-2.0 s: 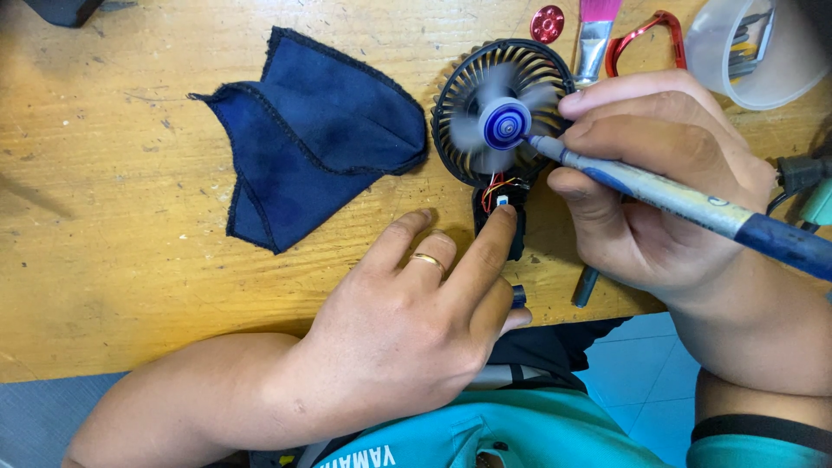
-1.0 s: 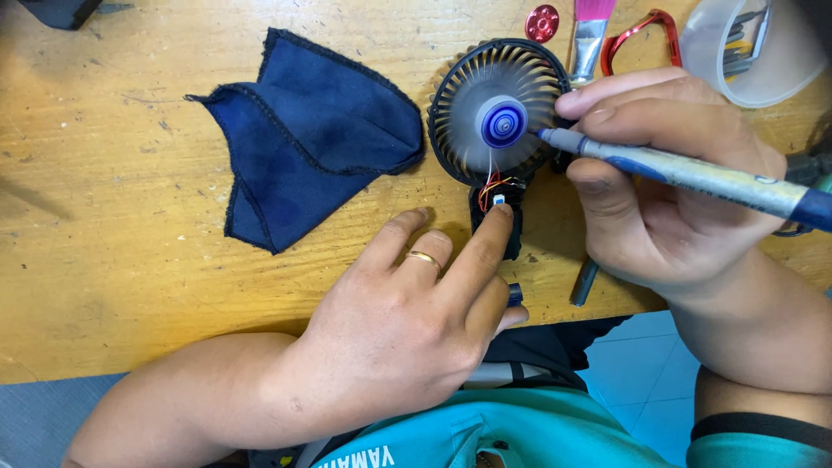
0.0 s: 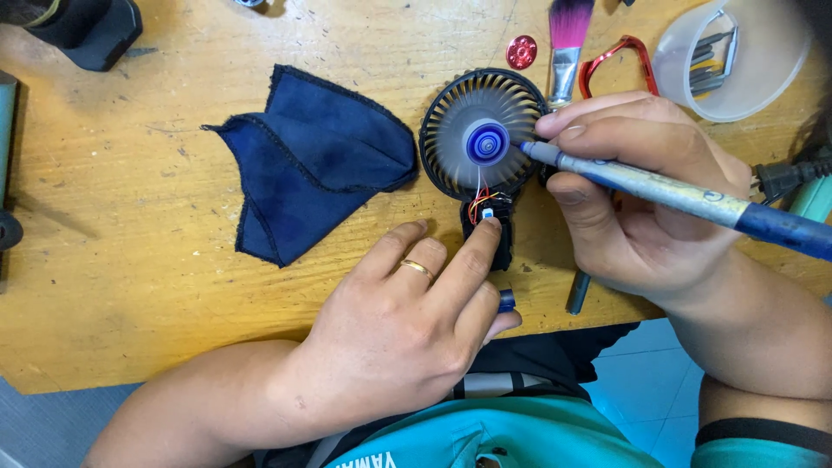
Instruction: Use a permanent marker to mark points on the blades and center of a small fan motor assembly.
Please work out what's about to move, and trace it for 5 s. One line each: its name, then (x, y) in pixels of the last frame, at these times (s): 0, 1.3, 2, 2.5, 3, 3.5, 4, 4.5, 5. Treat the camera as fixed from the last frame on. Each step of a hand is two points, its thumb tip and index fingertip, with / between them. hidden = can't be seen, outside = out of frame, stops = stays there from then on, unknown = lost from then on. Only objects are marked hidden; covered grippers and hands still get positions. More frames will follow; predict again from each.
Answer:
blue permanent marker: (682, 198) (675, 206) (673, 210) (666, 211) stops
right hand: (546, 176)/(575, 141) (554, 182)/(576, 154) (545, 183)/(568, 156) (541, 184)/(561, 160) stops

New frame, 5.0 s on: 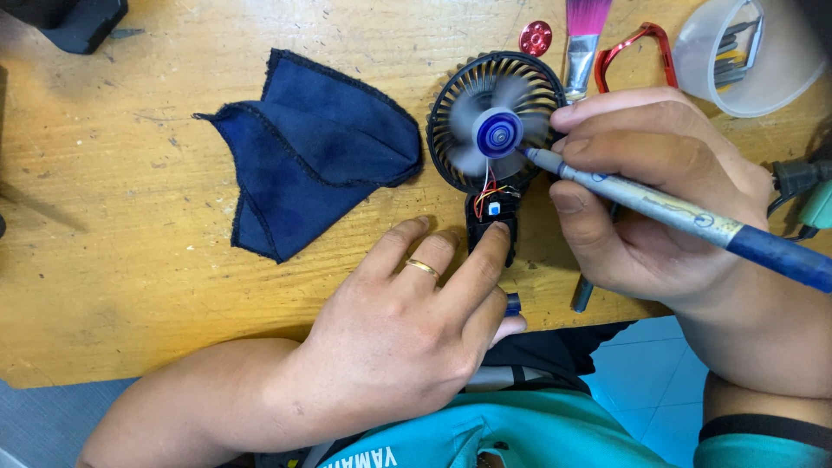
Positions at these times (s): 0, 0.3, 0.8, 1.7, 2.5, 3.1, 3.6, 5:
blue permanent marker: (682, 213) (682, 213) (680, 213) (678, 213) (680, 215) (677, 214) (677, 214) (705, 165)
small black fan assembly: (498, 144) (497, 144) (495, 144) (495, 142) (498, 143) (497, 142) (496, 139) (514, 174)
blue marker cap: (512, 304) (513, 304) (512, 304) (512, 303) (512, 304) (513, 303) (512, 303) (485, 223)
left hand: (517, 323)/(491, 281) (517, 321)/(490, 279) (516, 323)/(492, 279) (515, 324)/(494, 278) (514, 322)/(494, 278) (515, 321)/(492, 277) (514, 320)/(494, 276) (495, 230)/(468, 217)
right hand: (548, 179)/(573, 158) (547, 178)/(571, 156) (547, 176)/(570, 157) (548, 173)/(572, 154) (546, 173)/(572, 155) (547, 172)/(573, 154) (545, 172)/(570, 154) (608, 189)/(614, 159)

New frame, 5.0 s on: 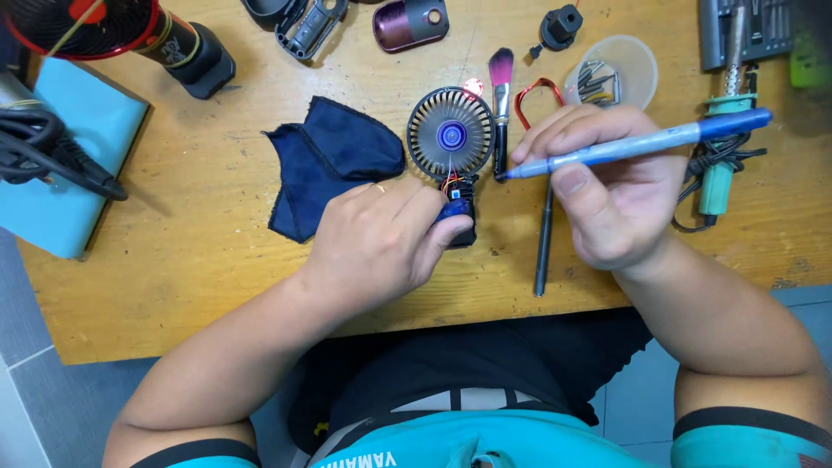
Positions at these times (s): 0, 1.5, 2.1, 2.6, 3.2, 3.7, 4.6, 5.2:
blue permanent marker: (637, 146) (693, 247) (679, 160) (685, 165) (662, 162) (656, 158) (649, 135) (633, 137)
small black fan assembly: (452, 148) (475, 123) (475, 123) (488, 126) (479, 122) (476, 122) (476, 152) (476, 148)
blue marker cap: (454, 209) (475, 272) (432, 182) hidden hidden (371, 103) (391, 127) (388, 129)
left hand: (463, 215)/(438, 204) (465, 282)/(439, 328) (439, 190)/(439, 154) (459, 163)/(433, 74) (455, 152)/(437, 72) (453, 149)/(444, 70) (452, 172)/(454, 109) (452, 172)/(454, 108)
right hand: (558, 172)/(560, 145) (625, 289)/(612, 250) (574, 141)/(599, 100) (569, 134)/(600, 100) (549, 137)/(589, 104) (545, 135)/(590, 97) (532, 130)/(558, 98) (522, 139)/(543, 99)

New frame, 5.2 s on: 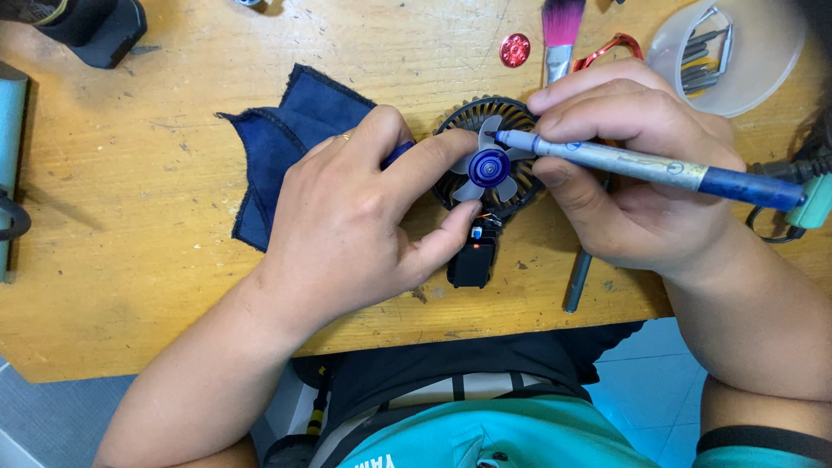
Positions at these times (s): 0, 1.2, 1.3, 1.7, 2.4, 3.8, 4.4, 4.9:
blue permanent marker: (647, 166) (639, 171) (639, 175) (644, 173) (680, 178) (609, 200) (624, 198) (653, 201)
small black fan assembly: (486, 175) (487, 175) (487, 175) (489, 174) (467, 143) (458, 139) stops
left hand: (461, 196)/(464, 134) (462, 197)/(464, 132) (461, 196)/(466, 132) (462, 197)/(465, 132) (456, 166)/(428, 114) (454, 162)/(423, 119) (456, 163)/(425, 121) (422, 166)/(413, 148)
right hand: (533, 165)/(554, 127) (522, 163)/(546, 132) (521, 161)/(544, 134) (527, 157)/(553, 134) (570, 166)/(605, 130) (509, 171)/(527, 155) (521, 164)/(543, 150) (535, 174)/(563, 152)

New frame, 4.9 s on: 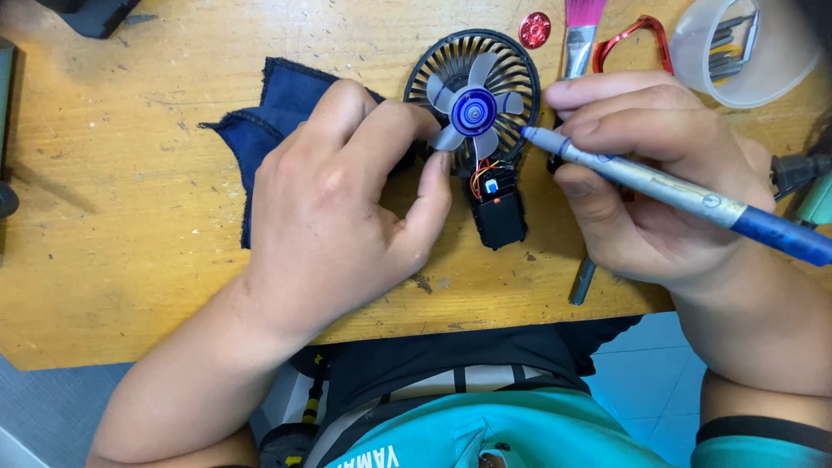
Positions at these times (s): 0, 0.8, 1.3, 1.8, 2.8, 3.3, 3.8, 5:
blue permanent marker: (679, 194) (600, 212) (602, 210) (606, 209) (704, 190) (646, 175) (657, 164) (667, 169)
small black fan assembly: (477, 122) (467, 121) (468, 122) (467, 121) (470, 123) (475, 127) (468, 135) (485, 144)
left hand: (431, 151)/(422, 131) (444, 149)/(423, 147) (444, 151)/(423, 149) (444, 152)/(423, 151) (419, 144)/(402, 115) (489, 254)/(488, 178) (474, 238)/(480, 187) (468, 207)/(441, 169)
right hand: (551, 161)/(583, 138) (501, 175)/(520, 156) (506, 171)/(524, 155) (505, 169)/(527, 153) (616, 138)/(651, 116) (578, 152)/(603, 124) (589, 141)/(622, 111) (592, 147)/(623, 115)

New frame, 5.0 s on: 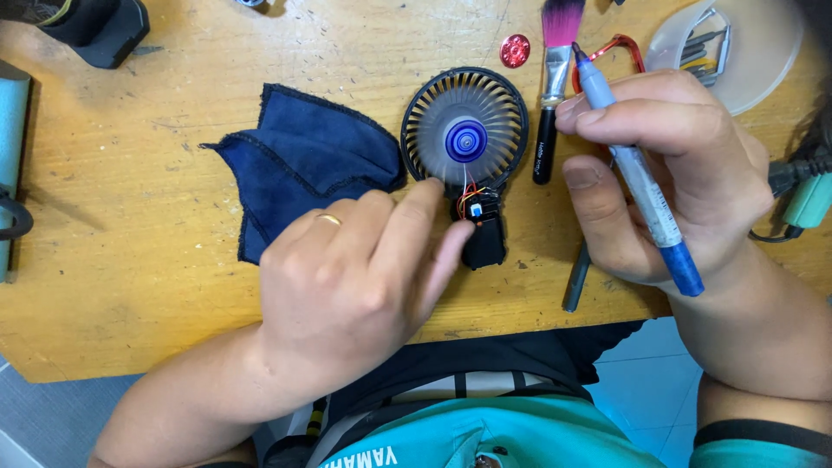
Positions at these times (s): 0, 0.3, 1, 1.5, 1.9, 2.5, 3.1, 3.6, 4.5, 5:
blue permanent marker: (637, 172) (635, 174) (655, 179) (661, 185) (646, 203) (631, 204) (632, 198) (660, 197) (650, 185) (650, 201)
small black fan assembly: (468, 151) (468, 151) (473, 151) (468, 149) (467, 152) (466, 153) (465, 153) (466, 155) (458, 155) (456, 176)
left hand: (454, 211)/(427, 175) (428, 169)/(403, 141) (444, 180)/(413, 111) (442, 160)/(418, 87) (438, 162)/(415, 92) (436, 162)/(415, 93) (433, 163)/(415, 94) (433, 166)/(418, 95) (393, 158)/(388, 91) (452, 205)/(434, 117)
right hand: (568, 153)/(595, 122) (569, 156)/(593, 125) (572, 151)/(586, 113) (549, 164)/(562, 123) (527, 172)/(551, 155) (522, 176)/(542, 158) (520, 161)/(540, 153) (539, 167)/(572, 137) (543, 161)/(564, 120) (537, 183)/(558, 151)

